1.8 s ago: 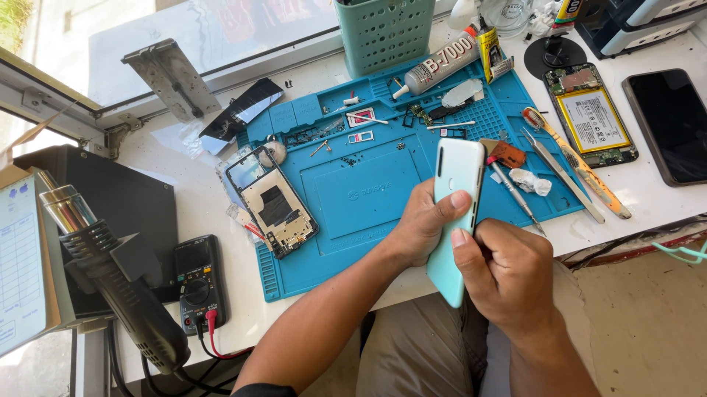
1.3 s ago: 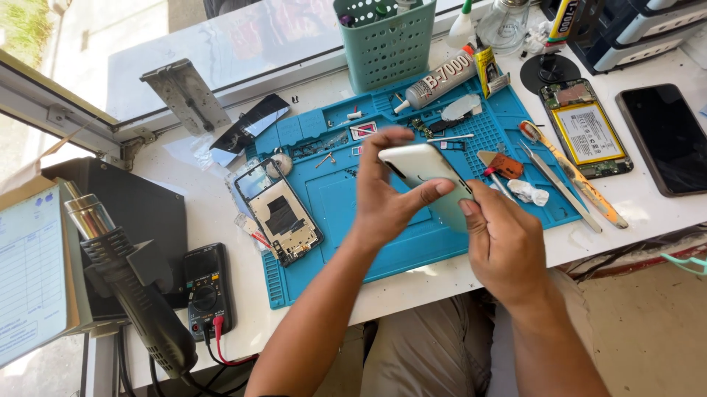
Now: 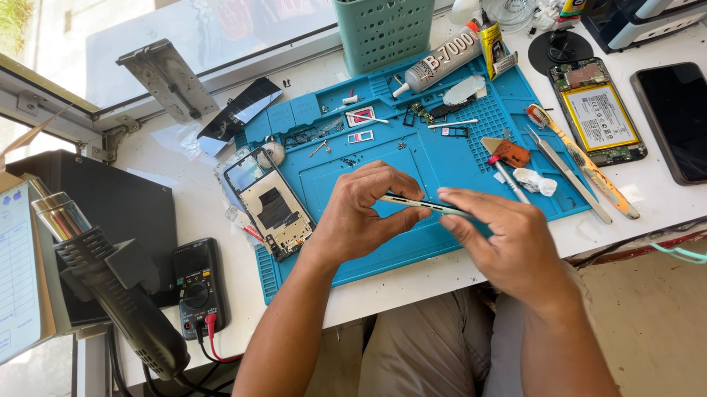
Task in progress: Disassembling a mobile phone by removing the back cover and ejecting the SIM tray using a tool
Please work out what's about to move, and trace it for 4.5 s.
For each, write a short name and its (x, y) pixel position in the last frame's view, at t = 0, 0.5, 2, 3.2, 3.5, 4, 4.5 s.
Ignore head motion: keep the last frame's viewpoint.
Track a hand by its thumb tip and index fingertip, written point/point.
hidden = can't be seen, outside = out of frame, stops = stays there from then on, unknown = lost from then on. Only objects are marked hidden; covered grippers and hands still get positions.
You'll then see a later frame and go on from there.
mint green smartphone: (429, 205) (426, 201) (442, 195) (469, 230) (464, 231) (463, 222) (465, 249)
left hand: (428, 209)/(422, 199) (423, 210)/(418, 187) (418, 191)/(402, 174) (456, 215)/(462, 206) (461, 219)/(455, 211) (454, 211)/(457, 196) (456, 204)/(476, 195)
right hand: (449, 211)/(440, 199) (464, 210)/(445, 199) (499, 220)/(477, 197) (485, 251)/(482, 214) (490, 249)/(479, 217) (475, 248)/(476, 229) (479, 232)/(493, 269)

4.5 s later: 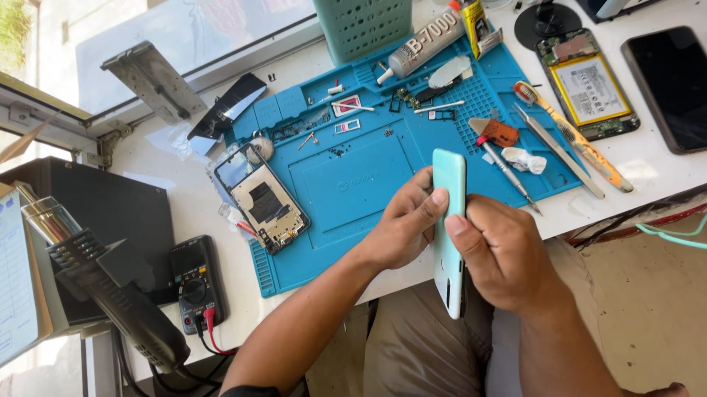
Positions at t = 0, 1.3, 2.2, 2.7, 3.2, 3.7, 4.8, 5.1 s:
mint green smartphone: (449, 232) (431, 185) (438, 203) (437, 204) (444, 207) (440, 203) (450, 199) (449, 188)
left hand: (440, 187)/(461, 177) (435, 198)/(431, 162) (439, 203)/(432, 201) (439, 204)/(431, 202) (437, 204)/(429, 203) (439, 205)/(432, 198) (441, 202)/(435, 191) (427, 189)/(422, 177)
right hand: (457, 213)/(475, 250) (457, 195)/(443, 182) (443, 203)/(430, 196) (445, 205)/(431, 196) (446, 214)/(435, 197) (456, 206)/(438, 197) (483, 205)/(460, 189) (512, 191)/(485, 175)

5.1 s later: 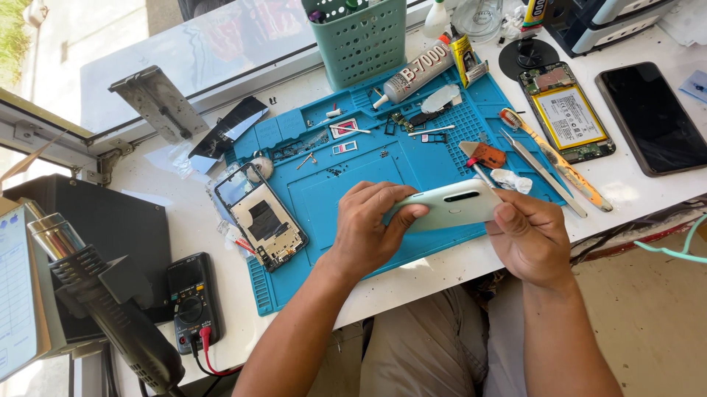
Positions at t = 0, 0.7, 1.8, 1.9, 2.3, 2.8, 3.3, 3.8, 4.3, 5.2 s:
mint green smartphone: (444, 206) (453, 216) (441, 237) (442, 237) (443, 237) (430, 190) (435, 200) (436, 212) (441, 215) (443, 218)
left hand: (424, 207)/(419, 196) (428, 197)/(431, 208) (455, 207)/(456, 248) (456, 207)/(457, 248) (453, 206)/(455, 248) (399, 176)/(410, 198) (420, 196)/(431, 200) (420, 194)/(392, 150) (432, 206)/(403, 149) (434, 209)/(404, 146)
right hand: (503, 210)/(478, 195) (491, 209)/(476, 249) (493, 207)/(460, 238) (492, 206)/(461, 239) (490, 207)/(461, 237) (427, 233)/(446, 188) (424, 246)/(439, 176) (468, 209)/(419, 190) (476, 210)/(439, 197) (480, 206)/(441, 203)

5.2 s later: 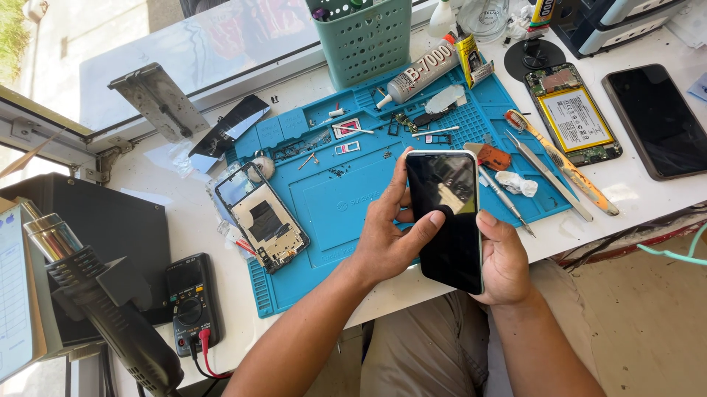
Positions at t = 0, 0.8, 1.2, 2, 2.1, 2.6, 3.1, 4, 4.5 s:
mint green smartphone: (445, 221) (462, 225) (462, 230) (463, 230) (463, 230) (463, 231) (455, 239) (553, 194) (579, 193)
left hand: (436, 212)/(406, 147) (420, 203)/(440, 183) (427, 213)/(445, 189) (438, 229)/(449, 201) (438, 231)/(450, 204) (437, 232)/(447, 206) (427, 227)/(441, 216) (409, 173)/(417, 173) (460, 138)/(446, 134)
right hand: (483, 209)/(444, 206) (510, 209)/(430, 210) (508, 206)/(428, 219) (502, 207)/(431, 219) (503, 204)/(431, 221) (501, 205)/(431, 221) (492, 209)/(422, 226) (592, 187)/(528, 151) (619, 192)/(557, 151)

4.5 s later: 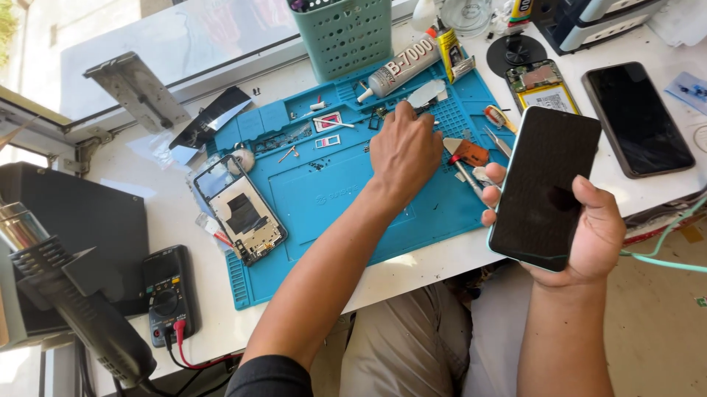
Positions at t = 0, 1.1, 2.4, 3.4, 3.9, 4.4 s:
mint green smartphone: (544, 187) (515, 196) (493, 195) (507, 196) stops
left hand: (439, 132)/(426, 128) (408, 165)/(393, 166) (414, 167)/(399, 149) (411, 161)/(412, 157) (415, 161)/(413, 156) (416, 161)/(410, 149)
right hand: (579, 186)/(525, 145) (548, 185)/(489, 150) (521, 184)/(470, 148) (537, 186)/(484, 152) stops

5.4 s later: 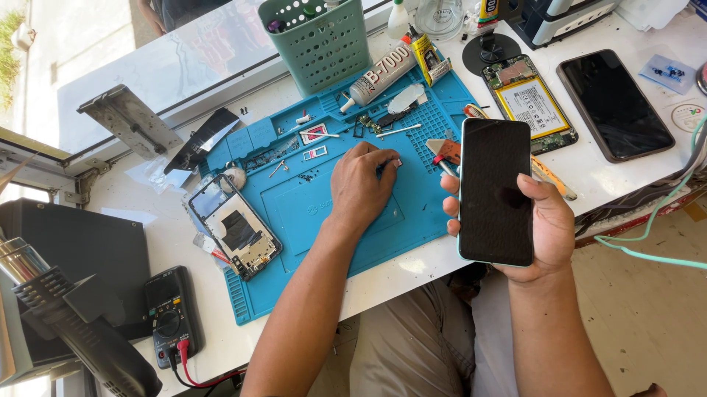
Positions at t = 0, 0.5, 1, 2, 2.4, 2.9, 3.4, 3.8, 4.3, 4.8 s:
mint green smartphone: (495, 192) (490, 192) (485, 190) (499, 197) (490, 210) (492, 211) (481, 222) (479, 222) (475, 222) (467, 226)
black SIM tray: (384, 167) (384, 166) (386, 162) (391, 167) (392, 168) (409, 173) (414, 181) (415, 183) stops
small white SIM card: (397, 162) hidden hidden (397, 163) (399, 165) (418, 168) (423, 176) (425, 179) (427, 181) hidden
left hand: (397, 159)/(397, 152) (397, 157)/(397, 153) (400, 156)/(396, 157) (392, 170)/(385, 161) (396, 172)/(386, 168) (411, 181)/(406, 172) (412, 187)/(409, 179) (415, 186)/(413, 181) (417, 190)/(416, 181) (418, 189)/(419, 180)
right hand: (522, 180)/(471, 153) (516, 181)/(465, 154) (509, 179)/(457, 156) (526, 187)/(474, 162) (512, 199)/(461, 182) (517, 199)/(462, 182) (508, 204)/(453, 193) (504, 203)/(449, 188) (499, 204)/(444, 192) (493, 207)/(435, 212)

